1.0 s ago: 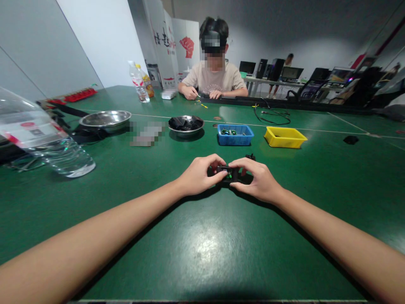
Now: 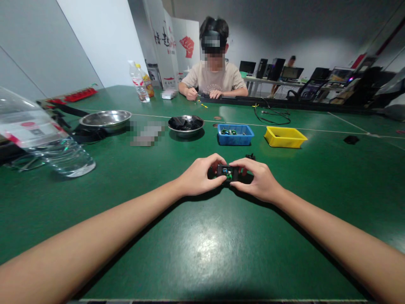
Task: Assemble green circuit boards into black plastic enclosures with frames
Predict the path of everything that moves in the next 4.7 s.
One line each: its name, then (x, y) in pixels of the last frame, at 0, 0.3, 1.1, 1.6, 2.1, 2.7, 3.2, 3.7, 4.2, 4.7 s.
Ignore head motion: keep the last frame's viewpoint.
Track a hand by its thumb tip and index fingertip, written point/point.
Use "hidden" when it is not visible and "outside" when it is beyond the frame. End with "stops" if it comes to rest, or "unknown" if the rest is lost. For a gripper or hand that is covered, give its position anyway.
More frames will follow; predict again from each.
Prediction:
left hand: (226, 178)/(226, 169) (224, 177)/(223, 171) (222, 179)/(222, 172) (224, 178)/(225, 171) (226, 182)/(229, 167) (225, 181)/(226, 174) (225, 182)/(225, 175) (228, 176)/(225, 166) (230, 170)/(223, 167) (231, 168)/(226, 172)
right hand: (231, 183)/(228, 169) (231, 185)/(226, 171) (231, 187)/(222, 173) (230, 186)/(225, 170) (232, 182)/(229, 166) (232, 183)/(229, 167) (233, 182)/(229, 167) (234, 177)/(231, 164) (233, 181)/(231, 170) (234, 174)/(232, 163)

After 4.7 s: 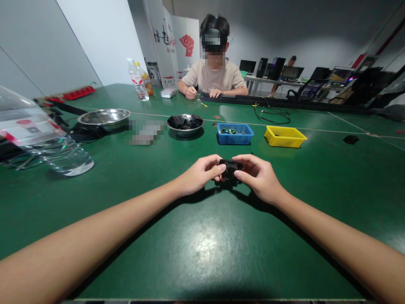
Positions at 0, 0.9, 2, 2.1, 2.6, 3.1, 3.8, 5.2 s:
black enclosure with green circuit board: (230, 170) (230, 172) (229, 173) (229, 174) (228, 180) (230, 180) (228, 177) (226, 176)
black plastic enclosure cover: (250, 156) (250, 156) (250, 156) (250, 156) (250, 156) (250, 156) (249, 153) (232, 167)
left hand: (230, 168)/(225, 172) (232, 177)/(226, 179) (226, 179)/(224, 168) (224, 179)/(223, 169) (218, 180)/(224, 178) (215, 180)/(224, 181) (223, 185)/(230, 171) (228, 173)/(228, 171)
right hand: (234, 174)/(231, 162) (236, 168)/(233, 163) (235, 176)/(233, 163) (235, 175)/(233, 163) (234, 182)/(229, 179) (250, 158)/(249, 151) (248, 159)/(251, 143) (235, 174)/(235, 166)

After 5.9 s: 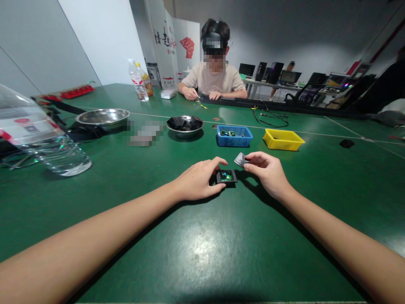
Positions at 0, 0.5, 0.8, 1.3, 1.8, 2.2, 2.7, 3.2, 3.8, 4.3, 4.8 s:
black enclosure with green circuit board: (226, 177) (223, 174) (232, 179) (233, 181) (229, 182) stops
black plastic enclosure cover: (241, 160) (242, 159) (243, 159) (242, 159) (239, 164) (235, 168) (234, 170) (231, 170) (228, 173) (226, 176) (227, 176)
left hand: (223, 186)/(227, 168) (223, 182)/(224, 162) (230, 197)/(233, 174) (229, 190)/(238, 170) (223, 187)/(231, 172) (221, 191)/(229, 164) (225, 191)/(231, 168) (227, 184)/(229, 163) (225, 179)/(224, 172) (224, 181)/(223, 174) (223, 183)/(225, 172)
right hand: (242, 166)/(246, 160) (243, 166)/(246, 160) (244, 164)/(246, 159) (241, 166)/(245, 158) (240, 173)/(241, 164) (237, 176)/(237, 168) (236, 177)/(236, 170) (234, 179)/(233, 169) (234, 180)/(230, 171) (233, 182)/(229, 179) (233, 182)/(229, 179)

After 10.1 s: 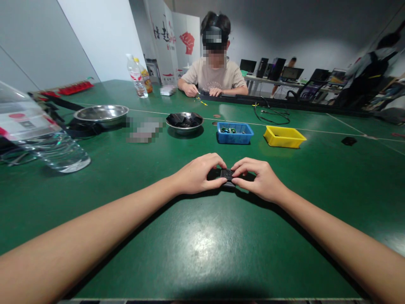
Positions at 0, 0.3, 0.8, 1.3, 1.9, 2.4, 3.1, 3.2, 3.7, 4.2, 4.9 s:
black enclosure with green circuit board: (228, 180) (229, 180) (228, 181) (228, 182) (227, 182) (226, 180) (231, 172) stops
left hand: (225, 180)/(226, 171) (225, 180)/(226, 172) (226, 180)/(226, 173) (225, 180)/(227, 174) (225, 181)/(228, 173) (228, 192)/(232, 172) (231, 184)/(232, 156) (230, 175)/(231, 160) (230, 175)/(230, 168) stops
right hand: (232, 180)/(233, 181) (233, 181)/(233, 182) (233, 181)/(232, 183) (233, 181)/(232, 183) (232, 181)/(230, 181) (231, 180)/(228, 171) (232, 177)/(229, 165) (232, 178)/(229, 163) (233, 174)/(229, 167) stops

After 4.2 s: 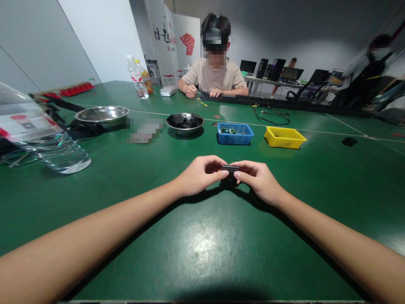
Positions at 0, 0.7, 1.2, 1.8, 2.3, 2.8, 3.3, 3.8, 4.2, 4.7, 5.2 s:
left hand: (231, 174)/(228, 170) (230, 174)/(229, 171) (232, 177)/(230, 173) (233, 179)/(229, 175) (233, 177)/(230, 169) (234, 182)/(230, 176) (233, 165)/(227, 174) (233, 172)/(227, 178) (231, 175)/(222, 183) (230, 171)/(224, 173) (229, 176)/(229, 170)
right hand: (232, 175)/(229, 169) (232, 175)/(228, 169) (231, 176)/(228, 172) (231, 178)/(230, 174) (235, 172)/(233, 164) (233, 177)/(230, 171) (235, 172)/(231, 157) (233, 175)/(230, 164) (230, 179)/(228, 167) (231, 173)/(228, 171) (231, 172)/(228, 167)

